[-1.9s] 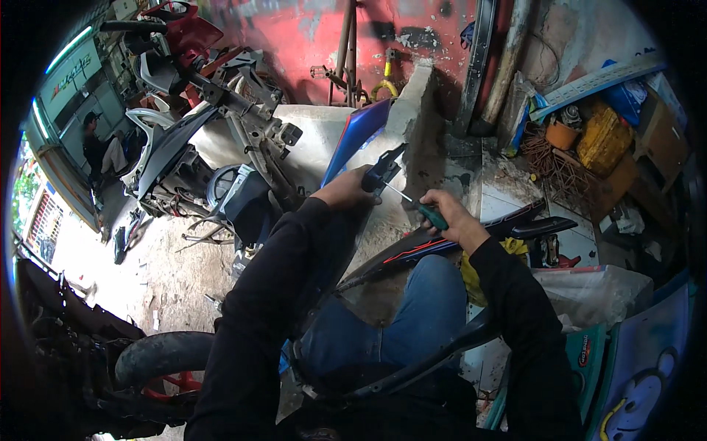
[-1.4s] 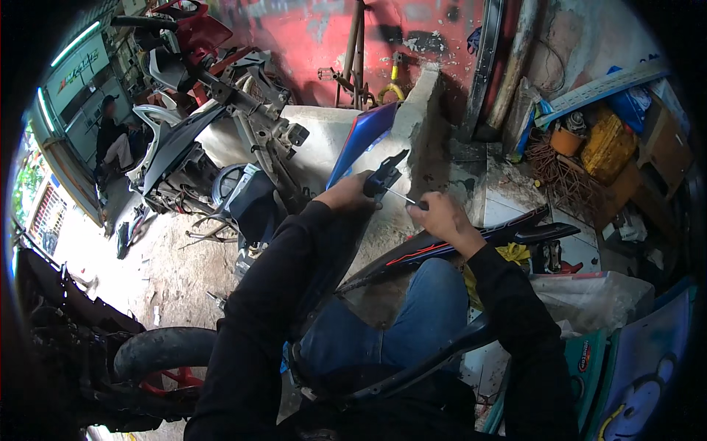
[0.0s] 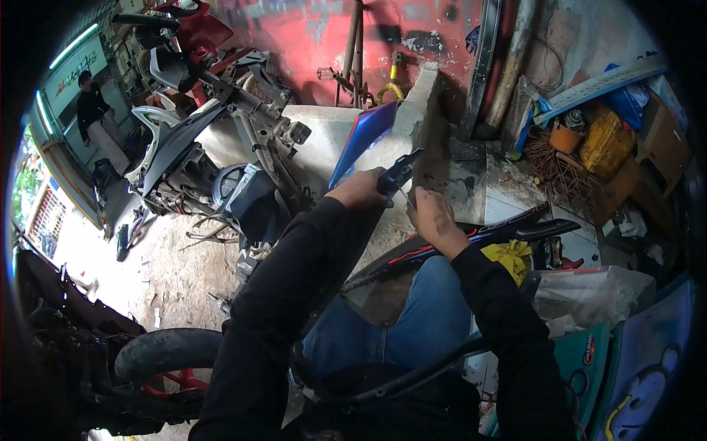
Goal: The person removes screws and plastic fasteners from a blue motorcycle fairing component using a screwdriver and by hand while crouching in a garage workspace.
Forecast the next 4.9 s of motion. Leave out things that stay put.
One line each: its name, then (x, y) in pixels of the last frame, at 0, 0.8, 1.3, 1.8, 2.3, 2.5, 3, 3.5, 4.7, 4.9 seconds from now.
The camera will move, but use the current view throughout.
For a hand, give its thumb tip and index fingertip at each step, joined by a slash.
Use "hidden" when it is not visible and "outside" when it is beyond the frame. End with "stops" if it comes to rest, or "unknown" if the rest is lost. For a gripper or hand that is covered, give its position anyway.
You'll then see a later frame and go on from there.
green-handled screwdriver: (412, 202) (429, 241) (422, 228) (430, 230) hidden hidden hidden (431, 231) hidden hidden
blue motorcycle fairing with black U-shaped trim: (350, 247) (360, 242) (359, 241) (363, 236) (361, 240) (362, 237) (360, 240) (367, 236) stops
left hand: (389, 204)/(384, 180) (397, 201)/(387, 182) (397, 191)/(394, 189) (395, 192)/(387, 184) (387, 195)/(380, 179) (388, 193)/(382, 177) (387, 195)/(383, 179) (395, 192)/(389, 178) stops
right hand: (409, 204)/(416, 198) (417, 176)/(422, 180) (412, 178)/(417, 182) (423, 185)/(425, 190) (414, 178)/(417, 177) (407, 181)/(409, 179) (403, 178)/(408, 179) (409, 176)/(410, 175) (405, 176)/(409, 178) (405, 174)/(412, 181)

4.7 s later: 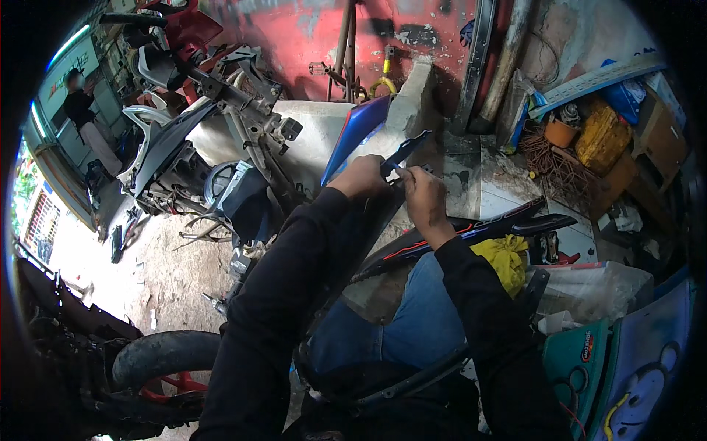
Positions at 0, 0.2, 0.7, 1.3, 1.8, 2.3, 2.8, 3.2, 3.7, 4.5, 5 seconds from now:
left hand: (391, 189)/(381, 173) (392, 188)/(382, 173) (388, 190)/(379, 176) (387, 191)/(379, 175) (386, 185)/(378, 171) (387, 187)/(377, 171) (384, 187)/(374, 169) (378, 178)/(373, 162) (367, 198)/(368, 185) (361, 193)/(365, 182) (371, 198)/(372, 193)
right hand: (401, 172)/(406, 174) (402, 169)/(409, 176) (400, 170)/(410, 177) (396, 166)/(406, 177) (395, 162)/(406, 176) (393, 162)/(403, 173) (391, 162)/(398, 174) (382, 190)/(400, 193) (387, 219)/(391, 214) (384, 209)/(397, 211) (390, 205)/(400, 208)

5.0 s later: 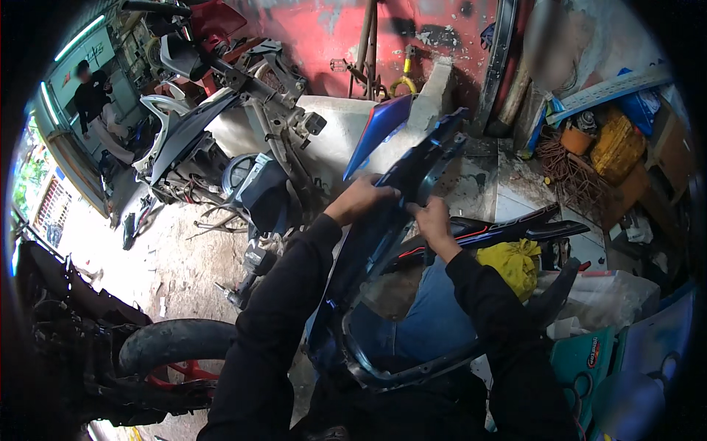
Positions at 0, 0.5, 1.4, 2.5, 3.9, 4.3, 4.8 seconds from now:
green-handled screwdriver: hidden (429, 240) (438, 259) (449, 259) hidden (415, 249) (410, 247)
blue motorcycle fairing with black U-shaped trim: (376, 232) (382, 234) (383, 234) (389, 242) (403, 214) stops
left hand: (387, 196)/(388, 191) (384, 215)/(396, 218) (380, 215)/(394, 222) (381, 223)/(397, 231) (393, 228)/(397, 233) stops
right hand: (405, 203)/(414, 206) (416, 199)/(416, 190) (405, 211)/(410, 203) (420, 208)/(433, 215) (415, 241)/(405, 228) (425, 257)/(421, 253) (422, 254)/(418, 249)

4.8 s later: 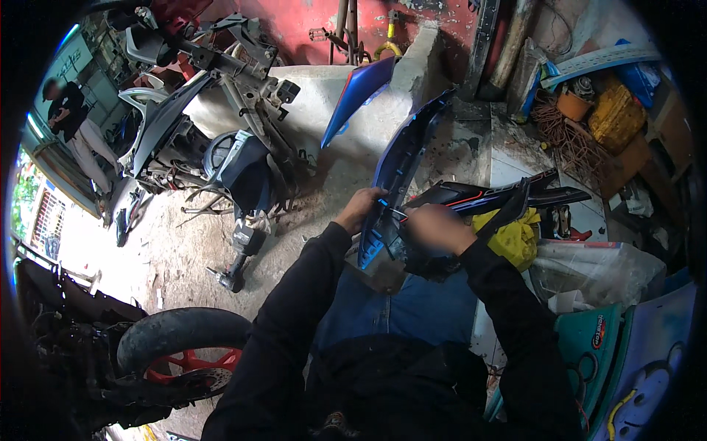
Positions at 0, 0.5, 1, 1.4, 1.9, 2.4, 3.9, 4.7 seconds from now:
green-handled screwdriver: (402, 215) (406, 217) (404, 215) (407, 218) (423, 234) (403, 218) (427, 199) (434, 199)
blue motorcycle fairing with black U-shaped trim: (394, 179) (395, 179) (392, 180) (394, 183) (394, 184) (396, 178) (396, 131) (397, 111)
left hand: (383, 190)/(388, 197) (385, 191)/(388, 197) (390, 208)/(393, 201) (391, 216)/(391, 201) (389, 218)/(396, 199) (397, 216)/(402, 197) (397, 182)/(393, 167) (402, 177)/(398, 156)
right hand: (416, 223)/(412, 217) (413, 219)/(408, 214) (412, 217)/(405, 211) (414, 221)/(405, 213) (409, 223)/(401, 218) (403, 221)/(405, 216) (426, 208)/(421, 185) (439, 207)/(428, 187)

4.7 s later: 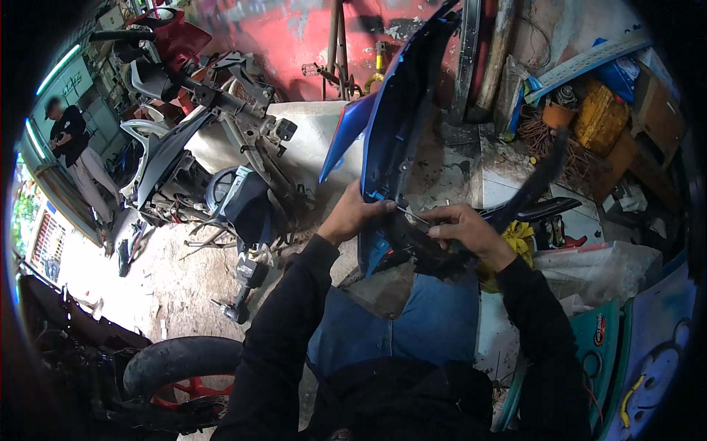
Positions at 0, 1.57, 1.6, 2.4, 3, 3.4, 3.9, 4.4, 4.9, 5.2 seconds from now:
green-handled screwdriver: (429, 224) (429, 203) (431, 206) (429, 207) (437, 197) (438, 206) (432, 206) (428, 211) (415, 212) (416, 216)
blue motorcycle fairing with black U-shaped trim: (389, 143) (384, 131) (386, 133) (375, 136) (382, 118) (385, 131) (379, 130) (377, 132) (392, 140) (395, 152)
left hand: (397, 206)/(392, 186) (391, 195)/(389, 174) (391, 196)/(389, 175) (385, 199)/(384, 174) (392, 185)/(388, 163) (395, 196)/(392, 175) (388, 196)/(386, 176) (388, 199)/(382, 183) (391, 210)/(390, 189) (396, 216)/(395, 196)
right hand: (434, 230)/(422, 213) (436, 217)/(437, 204) (435, 216)/(436, 202) (440, 212)/(428, 200) (447, 208)/(434, 193) (444, 216)/(440, 200) (439, 215)/(435, 203) (439, 221)/(429, 210) (425, 221)/(423, 217) (420, 220)/(423, 214)

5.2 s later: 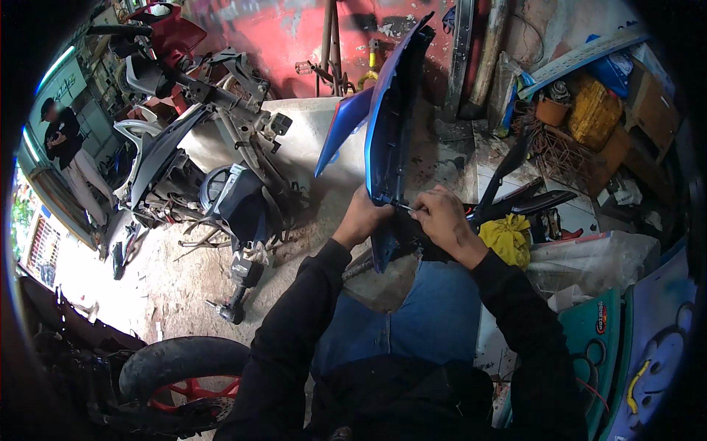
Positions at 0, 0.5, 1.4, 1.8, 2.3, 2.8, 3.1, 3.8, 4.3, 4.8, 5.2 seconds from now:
blue motorcycle fairing with black U-shaped trim: (389, 146) (385, 151) (385, 165) (390, 162) (381, 153) (390, 157) (387, 163) (385, 173) (380, 177) (395, 168) (393, 168)
left hand: (391, 209)/(389, 190) (391, 214)/(388, 196) (395, 225)/(389, 207) (377, 203)/(386, 206) (375, 213)/(382, 207) (383, 216)/(389, 216) (384, 211)/(396, 214) (382, 208)/(396, 212) (376, 219)/(394, 219) (381, 209)/(400, 220) (374, 217)/(397, 224)
right hand: (415, 212)/(418, 207) (410, 214)/(411, 206) (398, 248)/(397, 241) (398, 244)/(402, 241) (401, 247)/(407, 243) (400, 239)/(407, 240) (400, 246)/(407, 246) (401, 258)/(410, 259) (403, 266)/(409, 268) (405, 238)/(414, 241) (401, 246)/(410, 250)

